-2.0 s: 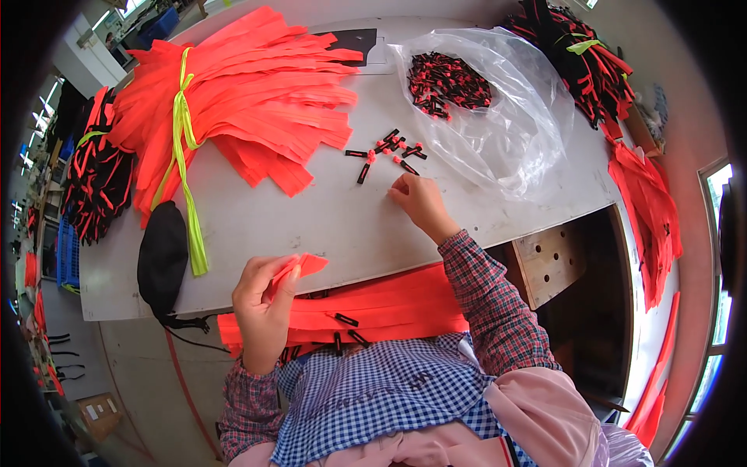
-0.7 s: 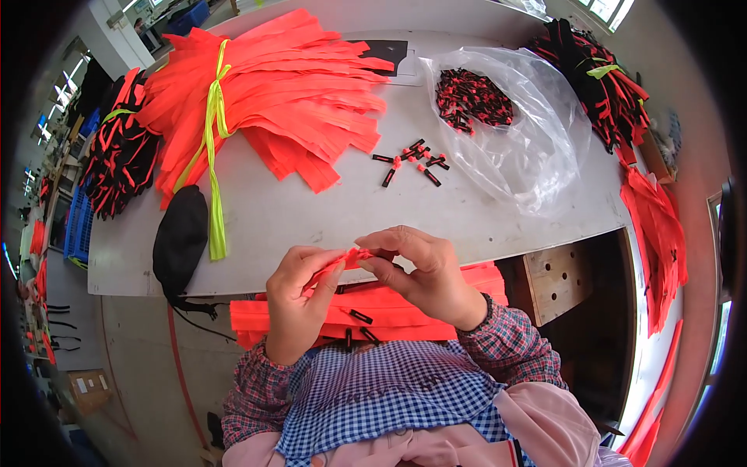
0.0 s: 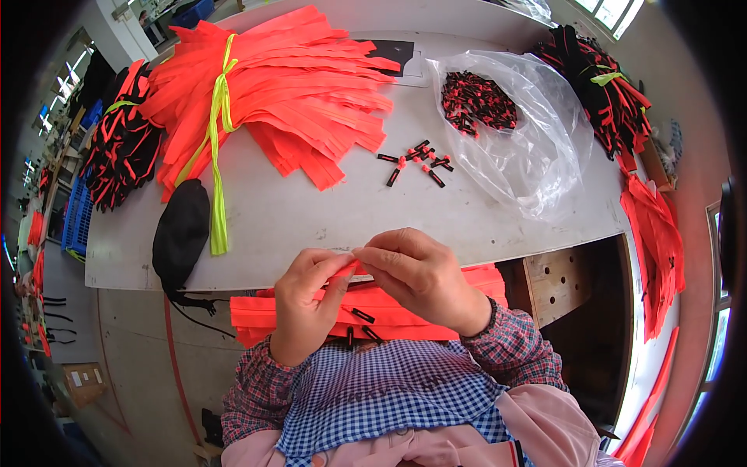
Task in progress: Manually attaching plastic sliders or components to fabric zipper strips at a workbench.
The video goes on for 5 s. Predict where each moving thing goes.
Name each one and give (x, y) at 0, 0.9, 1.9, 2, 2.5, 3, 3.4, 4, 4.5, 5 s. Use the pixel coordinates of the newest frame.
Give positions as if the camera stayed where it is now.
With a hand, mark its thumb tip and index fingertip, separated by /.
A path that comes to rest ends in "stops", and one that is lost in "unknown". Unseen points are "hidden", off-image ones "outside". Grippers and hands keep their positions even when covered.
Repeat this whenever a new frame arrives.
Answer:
neon orange zipper strip: (344, 272) (324, 275) (333, 288) (333, 288) (333, 309) (333, 311) (339, 309) (323, 284) (424, 138) (390, 301)
orange slider with black pull tab: (357, 257) (332, 286) (339, 294) (339, 291) (339, 310) (341, 311) (345, 307) (332, 303) (340, 271) (335, 324)
left hand: (346, 272)/(349, 255) (320, 272)/(322, 243) (328, 296)/(334, 272) (327, 297)/(333, 274) (334, 310)/(334, 297) (339, 310)/(342, 295) (344, 311)/(347, 296) (345, 279)/(344, 256) (338, 251)/(341, 236) (288, 312)/(284, 305)
right hand: (374, 274)/(360, 251) (352, 287)/(342, 286) (353, 301)/(342, 282) (353, 303)/(343, 285) (342, 323)/(339, 303) (348, 323)/(342, 304) (349, 321)/(353, 304) (334, 266)/(344, 267) (581, 22)/outside (504, 256)/(508, 255)

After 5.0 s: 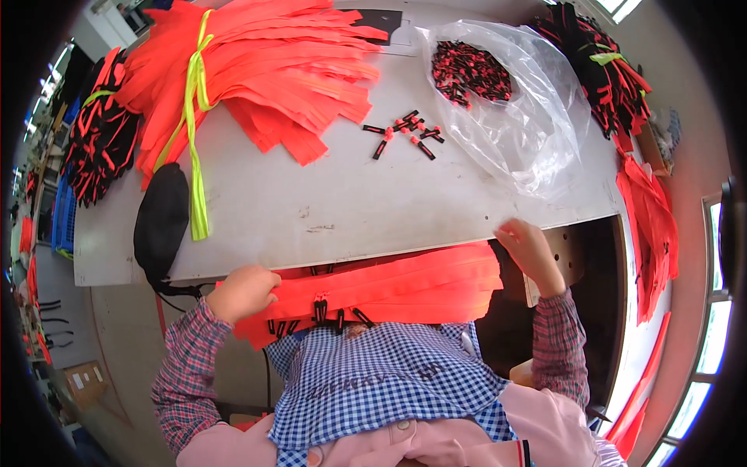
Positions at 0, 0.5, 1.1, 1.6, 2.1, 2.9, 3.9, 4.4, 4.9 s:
neon orange zipper strip: (379, 280) (351, 286) (351, 286) (351, 286) (351, 286) hidden hidden hidden hidden
neon orange zipper strip: hidden hidden hidden hidden (247, 31) (308, 193) (258, 235) (267, 237) (270, 240)
left hand: (273, 297)/(268, 290) (279, 253)/(282, 233) (191, 121)/(188, 102) (197, 89)/(195, 92) (242, 30)/(228, 29) (295, 219)/(295, 189) (348, 243)/(341, 237) (349, 239)/(343, 238) (356, 248)/(353, 240)
right hand: (499, 234)/(503, 233) (404, 147)/(409, 133) (411, 162)/(411, 142) (403, 164)/(399, 144) (407, 168)/(404, 150) (372, 201)/(366, 169) (359, 243)/(357, 247) (361, 240)/(362, 245) (358, 233)/(359, 248)

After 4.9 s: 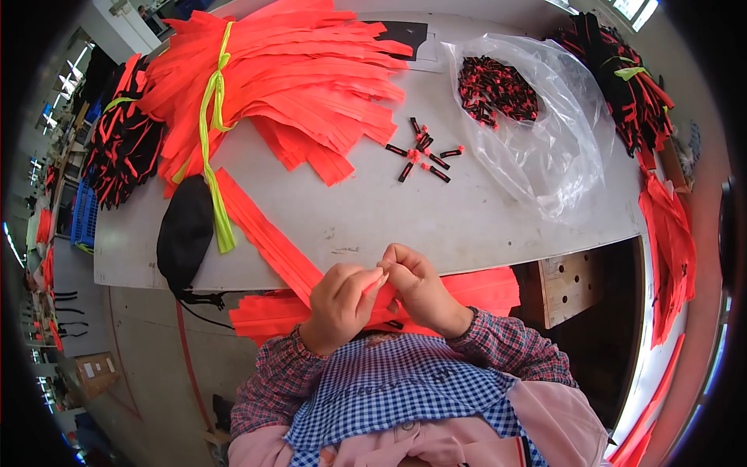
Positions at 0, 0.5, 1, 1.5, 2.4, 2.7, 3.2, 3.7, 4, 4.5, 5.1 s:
orange slider with black pull tab: (437, 173) (432, 169) (415, 232) (390, 263) (365, 283) (365, 297) (389, 283) (380, 287) (372, 293) (379, 300) (379, 300)
left hand: (379, 278)/(376, 271) (369, 274)/(366, 263) (367, 263)/(363, 251) (378, 272)/(379, 259) (350, 265)/(358, 240) (355, 274)/(369, 254) (368, 281)/(373, 252) (377, 298)/(376, 282) (377, 300)/(380, 284) (380, 304)/(380, 289) (391, 305)/(383, 292)
right hand: (381, 262)/(382, 276) (427, 171)/(432, 164) (428, 234)/(421, 231) (400, 271)/(394, 239) (384, 276)/(379, 278) (379, 279)/(386, 286) (382, 276)/(376, 276) (380, 305)/(379, 286) (376, 310)/(377, 290) (380, 314)/(383, 298) (380, 316)/(389, 300)

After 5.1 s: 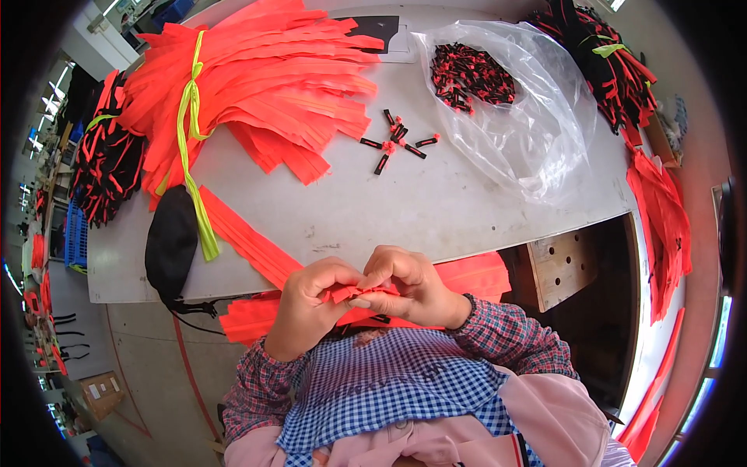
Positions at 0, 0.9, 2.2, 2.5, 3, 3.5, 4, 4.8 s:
neon orange zipper strip: (280, 266) (296, 272) (304, 285) (303, 277) (415, 239) (347, 286) (358, 293) (363, 300)
orange slider with black pull tab: (357, 294) (376, 305) (376, 299) (388, 296) (420, 257) (405, 320) stops
left hand: (370, 299)/(361, 286) (363, 294)/(369, 286) (361, 286)/(371, 283) (382, 294)/(387, 287) (319, 291)/(309, 275) (219, 223)/(218, 207) (348, 261)/(352, 237) (324, 261)/(324, 248)
right hand: (359, 310)/(367, 294) (367, 283)/(366, 284) (378, 280)/(375, 283) (386, 263)/(381, 269) (614, 173)/(598, 157) (499, 258)/(502, 246) (362, 261)/(358, 249) (418, 150)/(424, 153)

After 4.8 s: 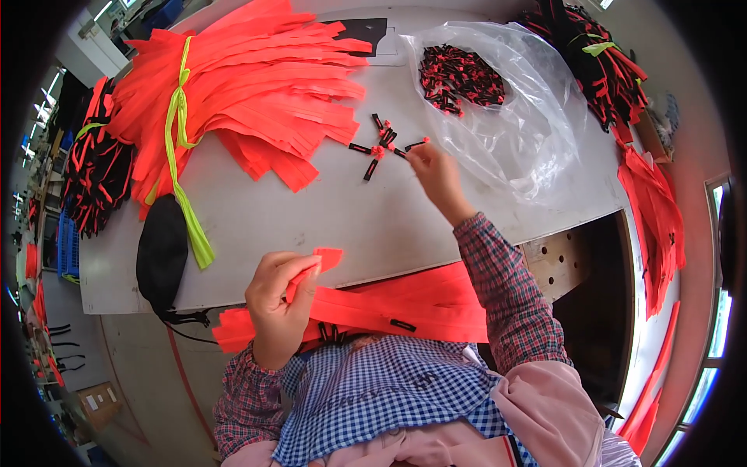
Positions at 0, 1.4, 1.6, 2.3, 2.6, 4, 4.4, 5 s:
orange slider with black pull tab: (417, 145) (344, 257) (342, 260) (338, 280) (340, 286) (346, 293) (342, 301) (338, 296)
left hand: (315, 271)/(314, 258) (332, 271)/(336, 253) (332, 274)/(336, 257) (324, 269)/(325, 250) (320, 269)/(321, 246) (325, 298)/(329, 285) (326, 303)/(332, 289) (326, 299)/(325, 287)
right hand: (407, 154)/(414, 157) (352, 273)/(347, 252) (349, 279)/(345, 258) (353, 262)/(341, 252) (347, 269)/(334, 264) (342, 309)/(338, 291) (341, 316)/(338, 296) (336, 310)/(334, 294)

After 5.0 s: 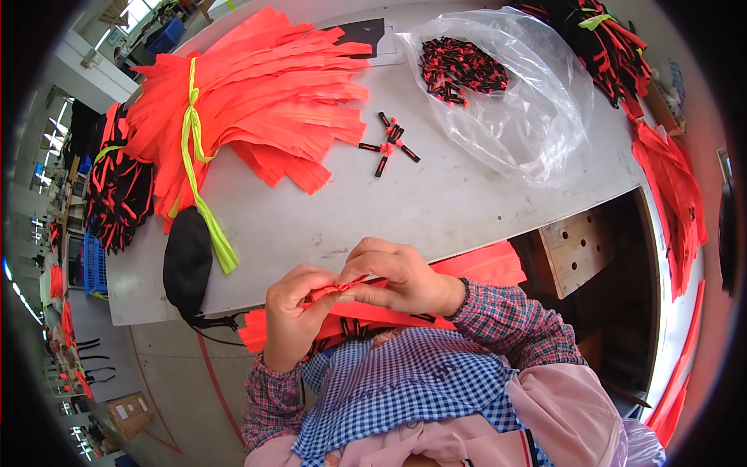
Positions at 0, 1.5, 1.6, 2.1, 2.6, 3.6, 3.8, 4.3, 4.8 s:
neon orange zipper strip: (362, 304) (374, 158) (368, 168) (387, 296) stops
orange slider with black pull tab: (423, 316) (321, 280) (283, 284) (350, 318) hidden hidden hidden hidden hidden
orange slider with black pull tab: (347, 285) (333, 275) (307, 267) (370, 317) hidden hidden hidden hidden hidden
left hand: (339, 291)/(338, 279) (318, 261)/(323, 241) (284, 275)/(285, 262) (346, 334)/(346, 300) (349, 334)/(351, 315) (297, 97)/(289, 94) (286, 103)/(277, 98) (263, 112)/(241, 106) (255, 119)/(243, 107)
right hand: (348, 299)/(344, 284) outside (617, 9)/outside (482, 267)/(483, 255) (443, 294)/(440, 278) (430, 270)/(426, 261) (424, 271)/(419, 263) (421, 285)/(414, 276) (408, 294)/(403, 284)

